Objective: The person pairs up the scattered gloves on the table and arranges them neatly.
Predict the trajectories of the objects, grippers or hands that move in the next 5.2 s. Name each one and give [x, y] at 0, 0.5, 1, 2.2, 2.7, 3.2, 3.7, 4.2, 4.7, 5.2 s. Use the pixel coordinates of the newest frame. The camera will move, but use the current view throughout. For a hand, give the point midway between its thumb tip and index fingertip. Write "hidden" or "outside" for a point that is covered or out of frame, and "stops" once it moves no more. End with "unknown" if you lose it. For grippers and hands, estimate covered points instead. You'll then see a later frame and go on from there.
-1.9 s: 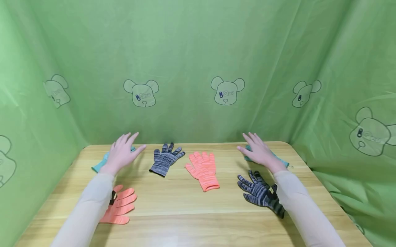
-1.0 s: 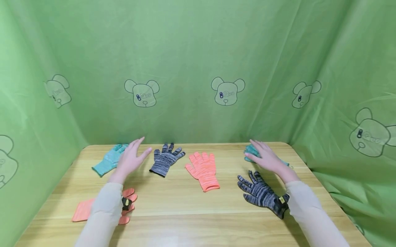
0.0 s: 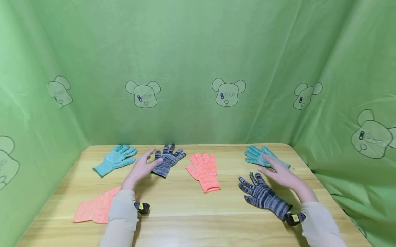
left hand: [169, 152] [174, 159] [174, 162] [174, 164] [175, 165] [175, 166] [173, 169] stops
right hand: [269, 160] [271, 170] [272, 176] [271, 182] [272, 184] [271, 185] [274, 189] [275, 191] [274, 190] [273, 188]

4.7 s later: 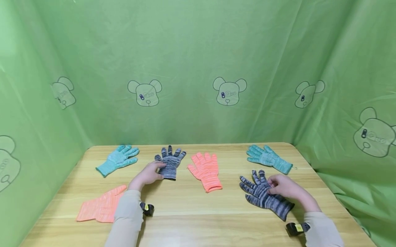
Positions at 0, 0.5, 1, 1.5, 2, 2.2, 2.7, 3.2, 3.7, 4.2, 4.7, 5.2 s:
gray striped knit glove: [265, 194] [264, 192] [261, 188] [258, 184] [255, 180] [253, 179] [249, 176] [241, 173] [233, 169] [223, 165] [215, 161] [204, 159]
right hand: [276, 189] [275, 187] [273, 183] [272, 178] [269, 174] [267, 173] [263, 171] [256, 168] [248, 164] [239, 161] [231, 157] [222, 155]

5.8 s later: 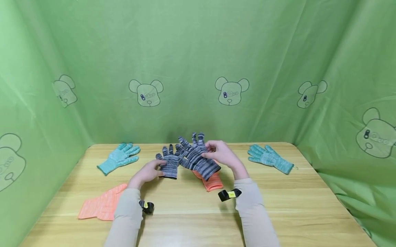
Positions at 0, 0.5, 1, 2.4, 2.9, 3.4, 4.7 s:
gray striped knit glove: [196, 157] [191, 155] [186, 153] [176, 149] [173, 149] [170, 152] [169, 155]
left hand: [176, 166] [176, 159] [178, 156] [173, 150] [170, 148] [168, 148] [167, 151]
right hand: [214, 154] [209, 151] [203, 149] [193, 148] [191, 149] [188, 152] [187, 156]

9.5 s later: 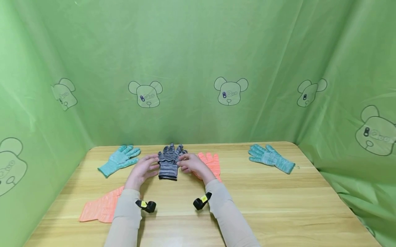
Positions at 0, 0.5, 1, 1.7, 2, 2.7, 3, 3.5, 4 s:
left hand: [168, 157] [170, 158] [170, 159] [170, 157] [169, 156] [169, 154] [168, 154] [159, 161] [145, 171]
right hand: [187, 161] [185, 165] [186, 166] [186, 164] [187, 162] [194, 157] [198, 155] [207, 155] [214, 157]

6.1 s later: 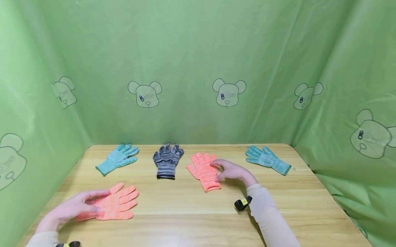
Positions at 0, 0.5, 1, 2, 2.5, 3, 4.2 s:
neon orange knit glove: [109, 205] hidden hidden [108, 205] [110, 201] [113, 197] [117, 188]

